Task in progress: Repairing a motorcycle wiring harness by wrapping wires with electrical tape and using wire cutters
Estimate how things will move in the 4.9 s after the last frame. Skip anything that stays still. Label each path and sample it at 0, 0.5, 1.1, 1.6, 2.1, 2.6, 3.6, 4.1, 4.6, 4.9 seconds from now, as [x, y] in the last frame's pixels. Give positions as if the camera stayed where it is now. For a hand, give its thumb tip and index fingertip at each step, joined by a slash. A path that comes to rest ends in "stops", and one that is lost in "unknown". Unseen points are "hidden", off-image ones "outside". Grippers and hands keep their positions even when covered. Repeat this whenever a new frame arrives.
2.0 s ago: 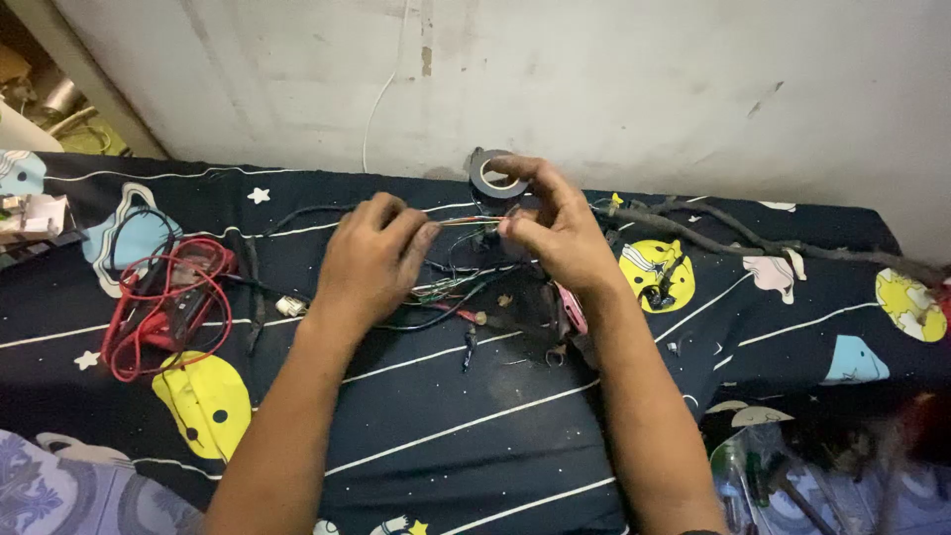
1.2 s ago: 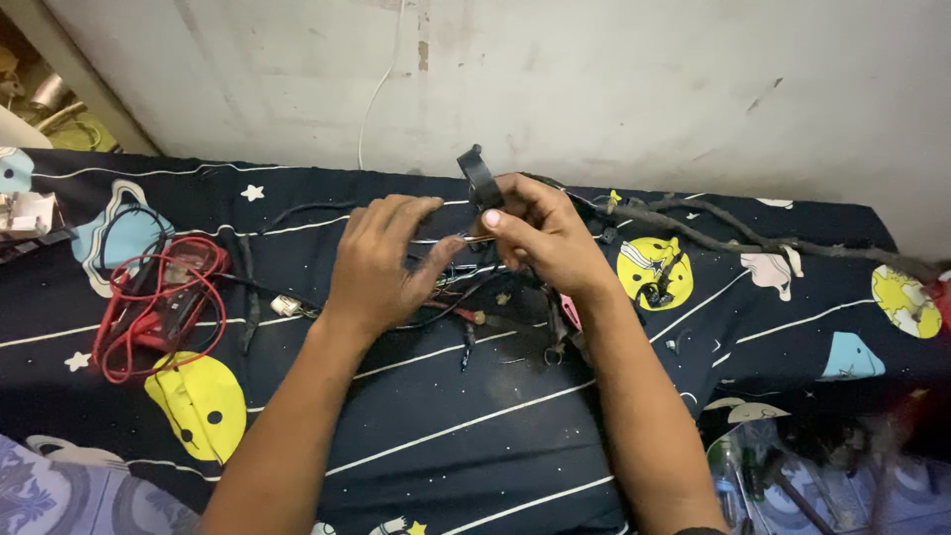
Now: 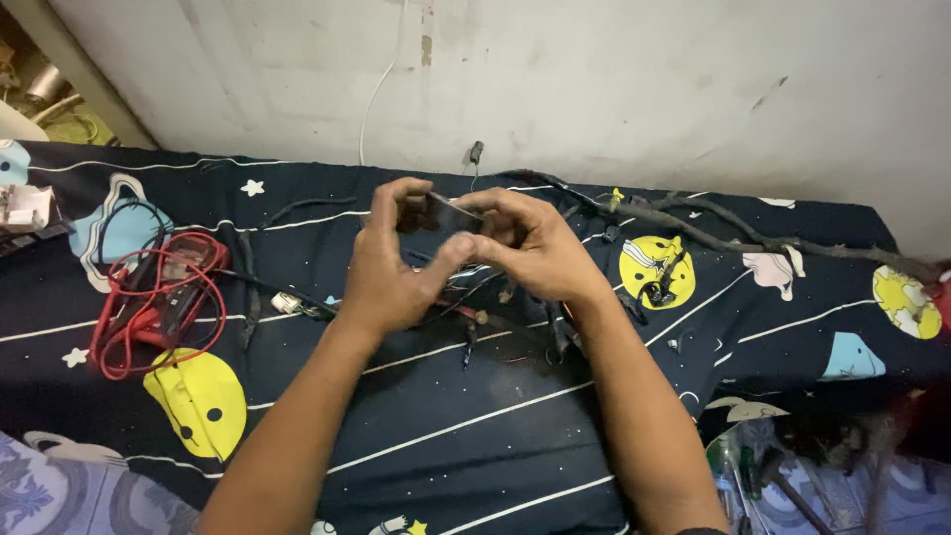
black electrical tape roll: [450, 211] [450, 207] [415, 224] [421, 224] [450, 202] [426, 203] stops
left hand: [470, 244]/[429, 186] [431, 220]/[435, 185] [428, 215]/[411, 190] [430, 210]/[424, 187] [461, 230]/[446, 203] [454, 234]/[428, 221] [449, 233]/[424, 230] stops
right hand: [462, 243]/[454, 203] [464, 230]/[459, 190] [452, 259]/[446, 217] [447, 254]/[439, 222] [489, 192]/[484, 179] [450, 235]/[460, 206] [452, 230]/[464, 217] [461, 218]/[470, 185] [466, 233]/[469, 204] [459, 220]/[474, 190]

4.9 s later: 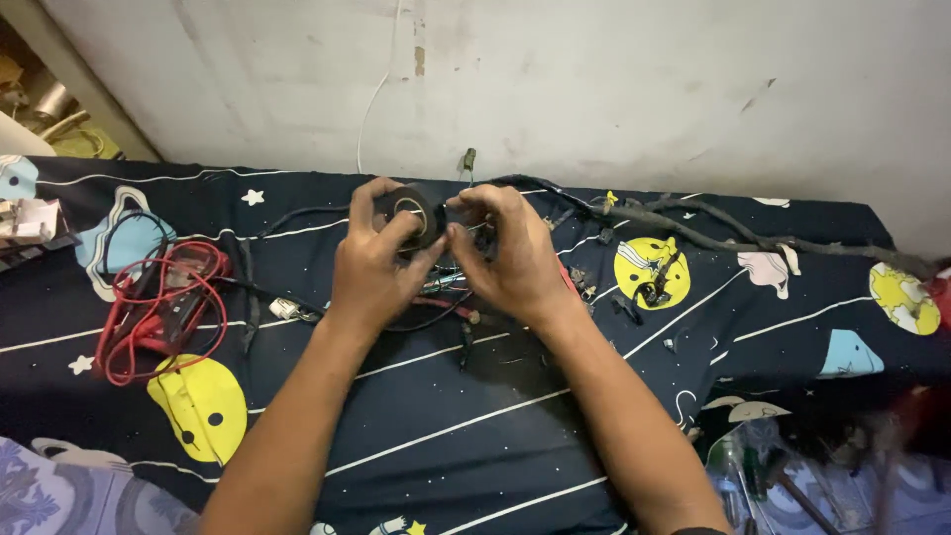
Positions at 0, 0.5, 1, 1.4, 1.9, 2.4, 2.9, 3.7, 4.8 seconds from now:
black electrical tape roll: [415, 215] [422, 220] [421, 218] [392, 201] [408, 217] [441, 257] [454, 253] [449, 253] [443, 256]
motorcycle wiring harness: [456, 284] [456, 284] [456, 284] [441, 276] [475, 271] [495, 268] [497, 274] [486, 275] [487, 279]
left hand: [442, 244]/[423, 238] [442, 256]/[433, 238] [444, 250]/[427, 237] [436, 219]/[397, 219] [452, 258]/[385, 215] [480, 289]/[429, 194] [481, 274]/[439, 193] [476, 263]/[425, 222] [474, 275]/[439, 229]
right hand: [450, 226]/[463, 197] [458, 224]/[461, 214] [452, 241]/[465, 233] [442, 279]/[446, 240] [488, 217]/[468, 213] [488, 217]/[475, 201] [469, 233]/[460, 217] [469, 238]/[464, 224] [461, 235]/[463, 238]

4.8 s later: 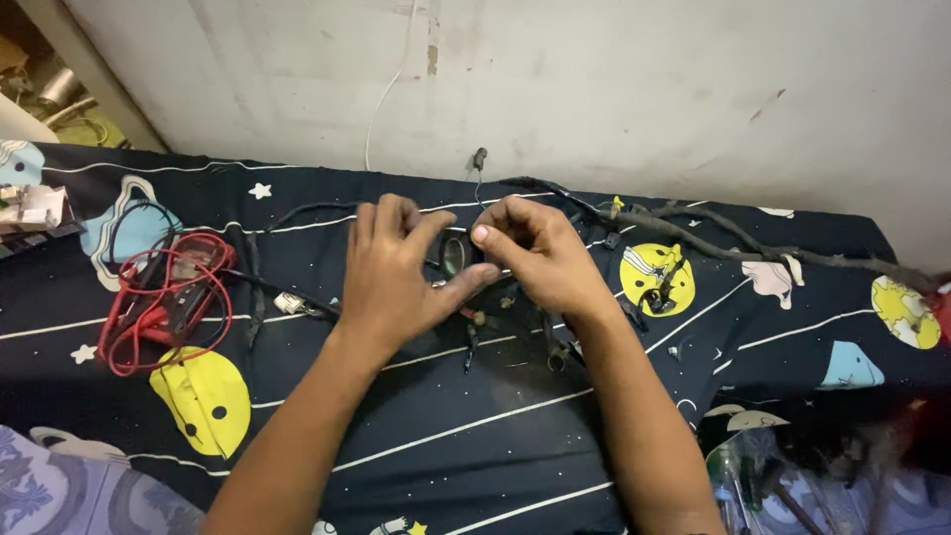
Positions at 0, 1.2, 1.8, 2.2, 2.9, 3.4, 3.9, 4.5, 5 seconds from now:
black electrical tape roll: [455, 254] [464, 224] [444, 228] [443, 220] [442, 219] [448, 244] [454, 255] stops
motorcycle wiring harness: [505, 278] [479, 279] [472, 279] [473, 278] [472, 281] [475, 274] [486, 276] stops
left hand: [485, 274]/[451, 227] [443, 268]/[458, 190] [438, 265]/[435, 191] [461, 266]/[438, 184] [462, 269]/[435, 181] [442, 259]/[438, 214] [464, 297]/[459, 225] [464, 287]/[453, 223] [454, 277]/[460, 220]
right hand: [474, 234]/[476, 237] [467, 249]/[473, 262] [464, 252]/[469, 270] [466, 245]/[471, 264] [468, 243]/[464, 241] stops

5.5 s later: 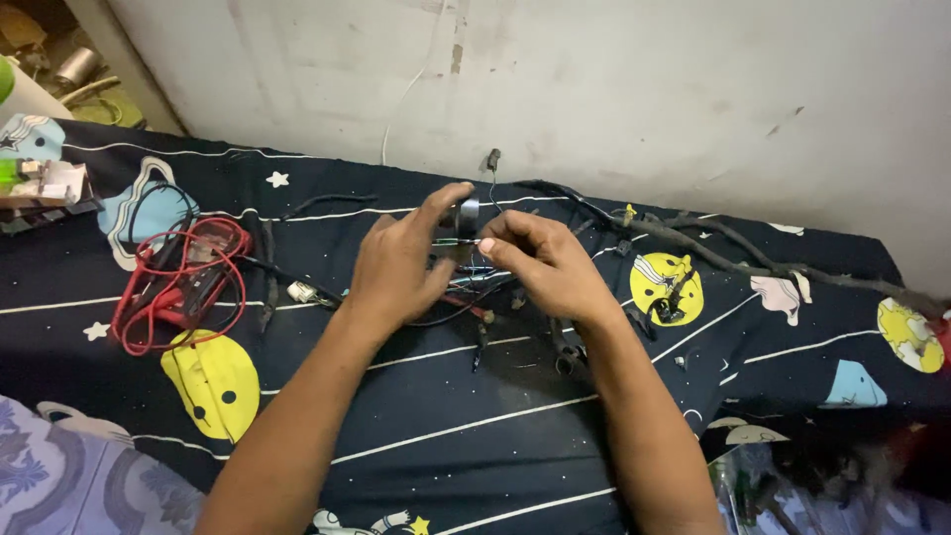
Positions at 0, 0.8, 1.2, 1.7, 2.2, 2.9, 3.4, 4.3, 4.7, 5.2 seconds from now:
black electrical tape roll: [467, 217] [460, 209] [468, 223] [473, 244] [475, 248] [461, 221] [457, 216] [476, 257] stops
motorcycle wiring harness: [483, 276] [481, 277] [490, 279] [495, 278] [500, 276] [487, 277] [487, 282] [508, 281] [512, 278] [521, 272]
red-handled wire cutters: hidden hidden hidden hidden hidden hidden hidden [583, 322] [583, 322] [573, 286]
left hand: [442, 263]/[464, 188] [469, 240]/[452, 185] [476, 270]/[462, 188] [481, 274]/[476, 218] [479, 268]/[474, 235] [454, 272]/[461, 183] [468, 261]/[451, 183] [484, 291]/[480, 243] [485, 297]/[483, 236] [489, 288]/[478, 228]
right hand: [481, 246]/[485, 255] [479, 243]/[486, 260] [488, 239]/[491, 259] [492, 228]/[492, 242] [488, 223]/[488, 236] [479, 241]/[485, 256] [479, 244]/[487, 259] [493, 242]/[494, 249] [495, 250]/[499, 251] [564, 277]/[586, 266]

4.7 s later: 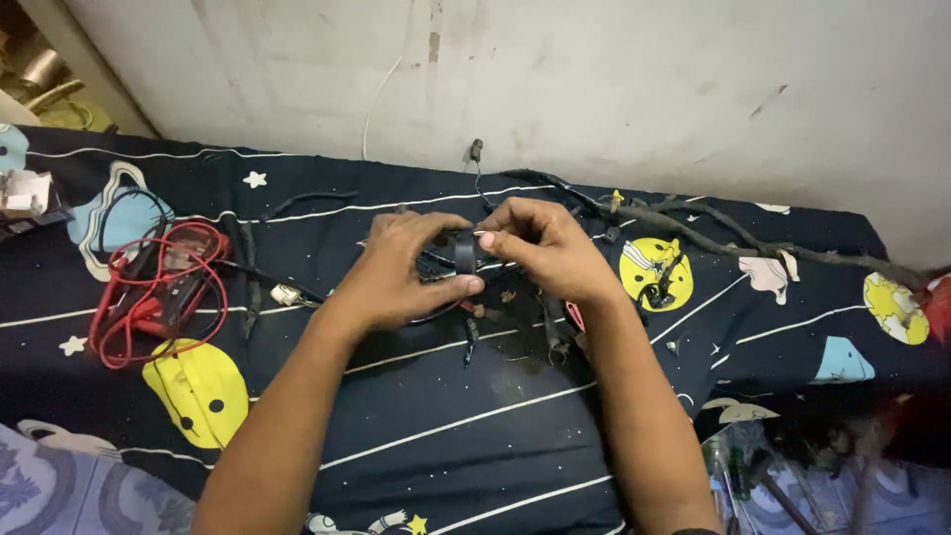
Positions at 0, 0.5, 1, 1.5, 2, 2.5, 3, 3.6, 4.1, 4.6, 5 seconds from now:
red-handled wire cutters: [574, 314] [563, 277] [555, 212] [523, 197] [508, 214] [512, 211] [518, 212] [531, 221] [525, 233] stops
left hand: [472, 292]/[469, 230] [477, 283]/[463, 222] [476, 284]/[461, 226] [474, 282]/[460, 224] [472, 285]/[462, 229] [474, 296]/[461, 236] [470, 283]/[460, 241] [471, 278]/[457, 235] [475, 262]/[466, 240] [473, 276]/[468, 244] [473, 282]/[462, 249]
right hand: [481, 244]/[485, 244] [553, 267]/[576, 256] [541, 232]/[566, 222] [501, 225]/[505, 210] [478, 241]/[481, 221] [490, 223]/[491, 203] [492, 231]/[492, 199] [491, 259]/[515, 206] [489, 240]/[488, 236] [483, 232]/[481, 226] [483, 241]/[482, 232]

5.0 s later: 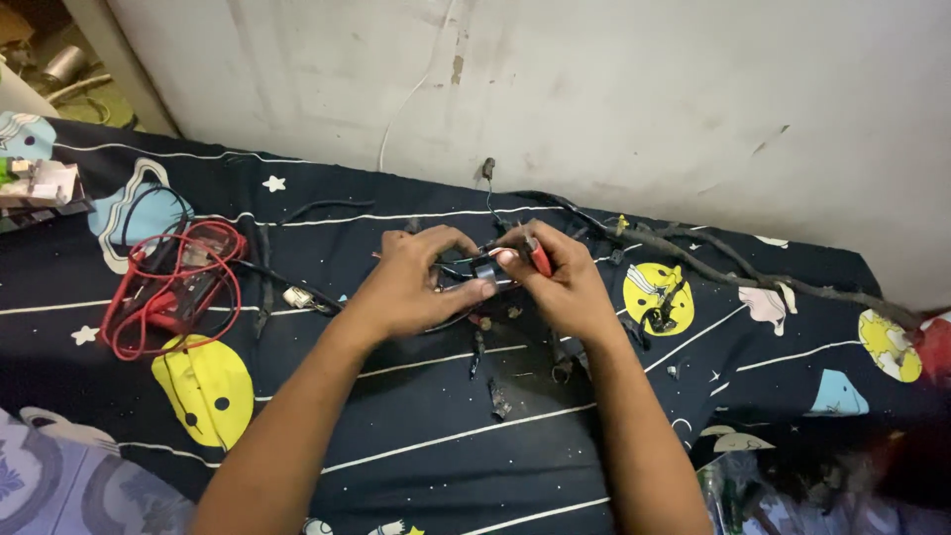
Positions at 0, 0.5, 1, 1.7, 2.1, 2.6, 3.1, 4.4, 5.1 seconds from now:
black electrical tape roll: [484, 273] [483, 270] [487, 288] [485, 295] [489, 277] [499, 266] [501, 264] [493, 265] [488, 273]
motorcycle wiring harness: [505, 287] [505, 286] [509, 297] [506, 276] [509, 290] [516, 285] [518, 287] [517, 270] [515, 269]
red-handled wire cutters: [536, 254] [542, 259] [541, 293] [535, 302] [545, 265] [553, 260] [556, 260] [569, 279] [552, 280]
left hand: [486, 296]/[476, 263] [470, 260]/[479, 246] [474, 271]/[487, 257] [468, 275]/[471, 268] [475, 260]/[478, 251] [509, 273]/[484, 261] [516, 269]/[487, 257] [508, 285]/[497, 228] [507, 287]/[498, 224]
right hand: [499, 257]/[498, 249] [500, 266]/[506, 243] [518, 306]/[523, 280] [517, 330]/[520, 296] [521, 279]/[531, 252] [517, 261]/[521, 256] [519, 255]/[522, 248] [525, 290]/[530, 271] [526, 294]/[529, 272]

